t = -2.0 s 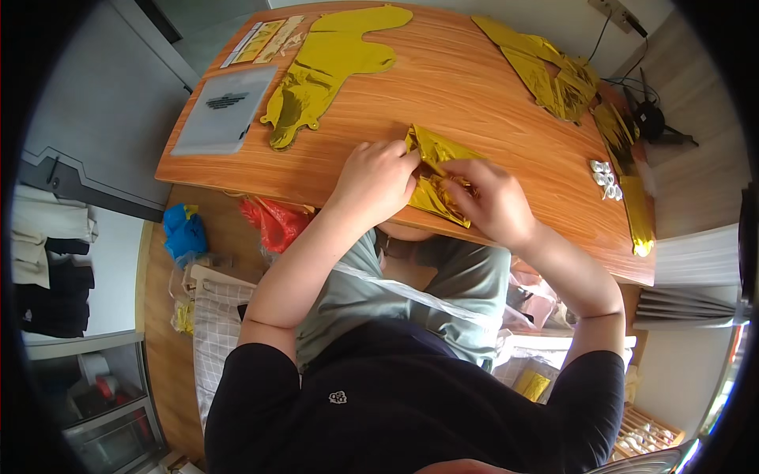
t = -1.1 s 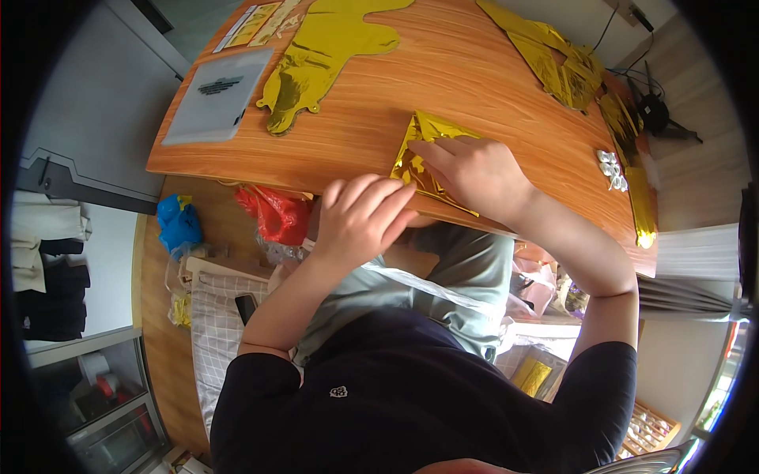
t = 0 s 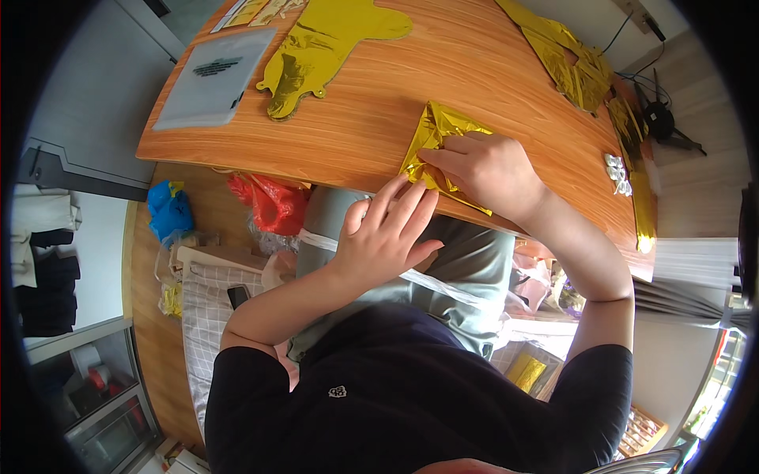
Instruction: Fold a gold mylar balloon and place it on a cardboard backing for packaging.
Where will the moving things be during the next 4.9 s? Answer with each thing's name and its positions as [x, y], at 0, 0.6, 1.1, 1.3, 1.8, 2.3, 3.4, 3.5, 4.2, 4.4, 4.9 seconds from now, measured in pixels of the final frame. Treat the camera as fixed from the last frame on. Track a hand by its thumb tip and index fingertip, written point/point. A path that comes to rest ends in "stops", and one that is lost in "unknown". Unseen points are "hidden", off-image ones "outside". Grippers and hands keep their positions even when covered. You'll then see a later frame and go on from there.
folded gold mylar balloon: [444, 152] [444, 154] [449, 152] [452, 149] [455, 152] [457, 151] [460, 152] [459, 153] [458, 150] [459, 150] [457, 158]
left hand: [436, 240]/[429, 191] [432, 236]/[418, 184] [424, 225]/[416, 179] [389, 161]/[401, 140] [389, 212]/[403, 184] [384, 206]/[404, 191] [437, 181]/[471, 136] [436, 183]/[470, 138] [439, 184]/[472, 135] [436, 176]/[475, 129] [448, 140]/[469, 110]
right hand: [448, 170]/[431, 155] [446, 171]/[429, 157] [432, 206]/[428, 161] [433, 223]/[426, 155] [438, 221]/[428, 153] [436, 221]/[427, 152] [454, 195]/[458, 174] [454, 195]/[457, 174] [459, 185]/[461, 167] [467, 174]/[469, 161] [490, 167]/[510, 150]

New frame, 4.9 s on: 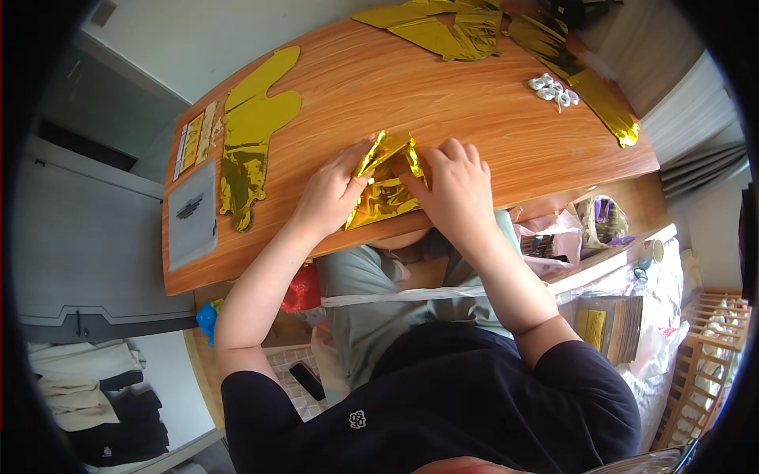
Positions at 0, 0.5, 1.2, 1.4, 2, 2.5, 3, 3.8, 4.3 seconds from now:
folded gold mylar balloon: [385, 184] [386, 180] [386, 182] [387, 182] [393, 182] [397, 178] stops
left hand: [370, 174]/[373, 139] [368, 164]/[367, 135] [372, 167]/[372, 139] [371, 169]/[376, 139] [375, 178]/[383, 141] [392, 193]/[395, 149] [392, 189]/[405, 156] [396, 190]/[416, 167] [397, 191]/[417, 168]
right hand: [416, 173]/[425, 147] [414, 164]/[420, 143] [410, 167]/[407, 165] [408, 169]/[405, 167] [429, 180]/[433, 157] [432, 184]/[427, 169] [438, 190]/[429, 175] [450, 193]/[456, 184] [448, 192]/[452, 177]

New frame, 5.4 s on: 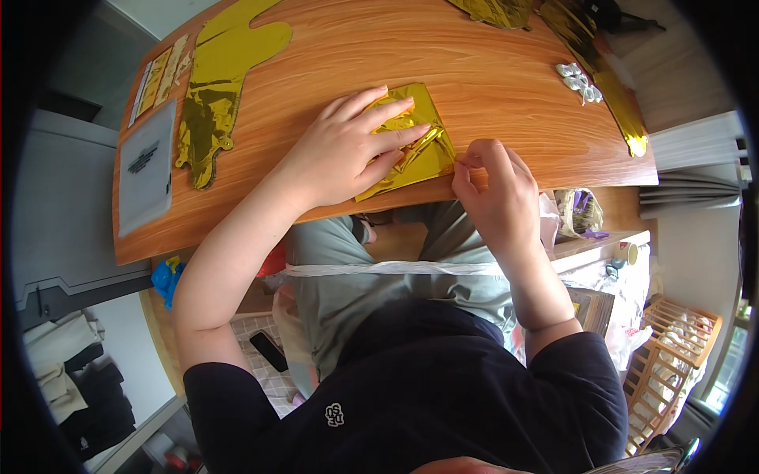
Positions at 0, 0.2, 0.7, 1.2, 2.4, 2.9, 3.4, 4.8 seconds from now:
folded gold mylar balloon: [409, 140] [408, 140] [410, 140] [410, 141] [409, 141] [389, 143] [388, 135] [390, 134]
left hand: [393, 151]/[425, 129] [394, 151]/[426, 129] [394, 152]/[426, 130] [394, 151]/[425, 129] [394, 154]/[417, 130] [368, 122]/[361, 89] [350, 168]/[342, 159] [357, 155]/[342, 139]
right hand: [464, 166]/[473, 156] [463, 167]/[469, 156] [475, 170]/[469, 157] [474, 175]/[464, 162] [456, 165]/[431, 130] [443, 182]/[406, 140] [439, 179]/[407, 135] [437, 177]/[409, 140]

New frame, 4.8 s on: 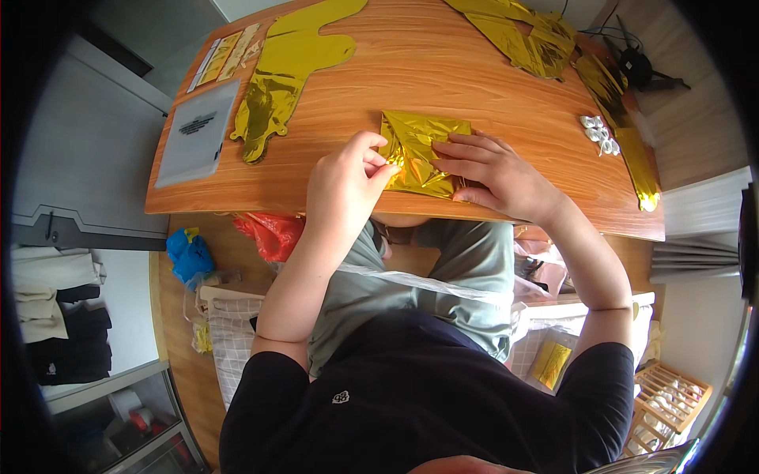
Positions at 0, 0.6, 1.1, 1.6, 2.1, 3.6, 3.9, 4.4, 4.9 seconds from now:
folded gold mylar balloon: [423, 154] [418, 157] [413, 163] [410, 162] [412, 164] hidden [412, 162] [412, 161] [432, 154]
cardboard backing card: [216, 59] [216, 59] [216, 59] [216, 59] [216, 59] [220, 52] [219, 49] [225, 42] [309, 53]
left hand: [392, 166]/[382, 150] [384, 221]/[393, 182] [383, 233]/[389, 188] [371, 237]/[370, 199] [244, 62]/[239, 54] [256, 49]/[243, 46] [248, 47]/[243, 47] [226, 38]/[231, 33] [247, 37]/[251, 23]
right hand: [457, 199]/[439, 163] [448, 204]/[407, 164] [447, 213]/[398, 170] [444, 215]/[395, 171] [444, 217]/[401, 173] unknown

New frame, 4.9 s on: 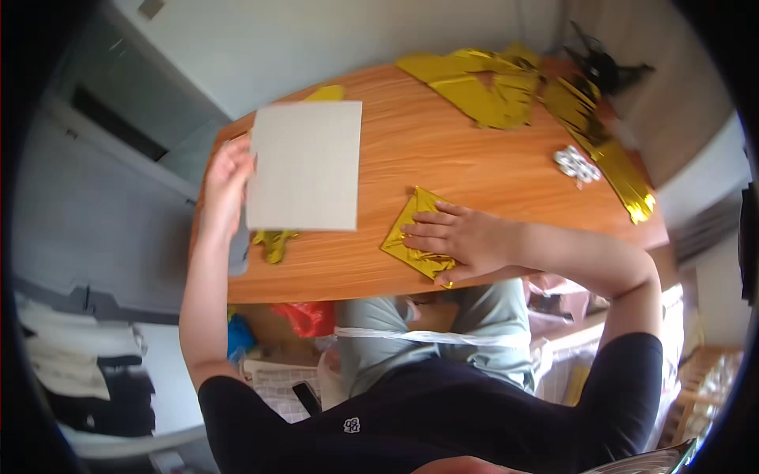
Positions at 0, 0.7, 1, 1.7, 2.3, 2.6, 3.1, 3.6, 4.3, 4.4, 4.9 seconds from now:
folded gold mylar balloon: [425, 235] [519, 235] [513, 244] [518, 238] [522, 261] [494, 269] [413, 215] [411, 204] [415, 202] [418, 199] [415, 206]
cardboard backing card: [305, 166] [404, 228] stops
left hand: [251, 155]/[251, 139] [505, 192]/[505, 175] [578, 183]/[581, 173] [400, 227]/[398, 219] [485, 313]/[489, 291] [493, 309]/[486, 267] [379, 221]/[375, 192] [366, 190]/[373, 185] [391, 173]/[394, 172] [397, 174]/[397, 173] [395, 214]/[388, 175]
right hand: [442, 283]/[414, 241] [505, 279]/[506, 227] [502, 277]/[503, 224] [500, 284]/[509, 222] [516, 292]/[513, 246] [490, 300]/[487, 253] [442, 212]/[405, 188] [433, 206]/[397, 185] [429, 191]/[418, 176] [428, 198]/[423, 178] [431, 207]/[441, 157]

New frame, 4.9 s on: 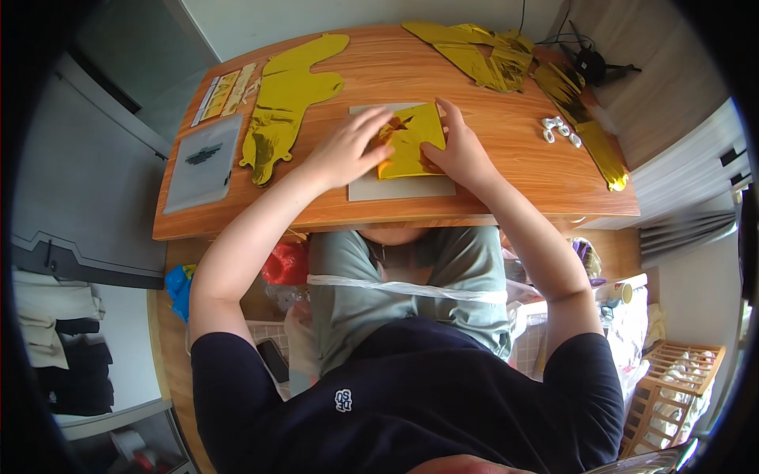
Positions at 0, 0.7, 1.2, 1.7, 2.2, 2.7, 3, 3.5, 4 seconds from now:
folded gold mylar balloon: [409, 142] [397, 159] [402, 160] [400, 162] [402, 161] [409, 163] stops
left hand: [390, 146]/[386, 111] [388, 184]/[392, 132] [378, 196]/[401, 151] [368, 200]/[364, 139] [395, 159]/[387, 110] [403, 198]/[425, 150] [405, 196]/[427, 159] [409, 189]/[431, 156] unknown
right hand: [425, 145]/[439, 102] [409, 170]/[401, 128] [414, 190]/[404, 130] [415, 202]/[403, 136] [416, 197]/[401, 133] [423, 198]/[408, 127] [445, 177]/[432, 132] [446, 190]/[439, 172] [444, 189]/[435, 174]

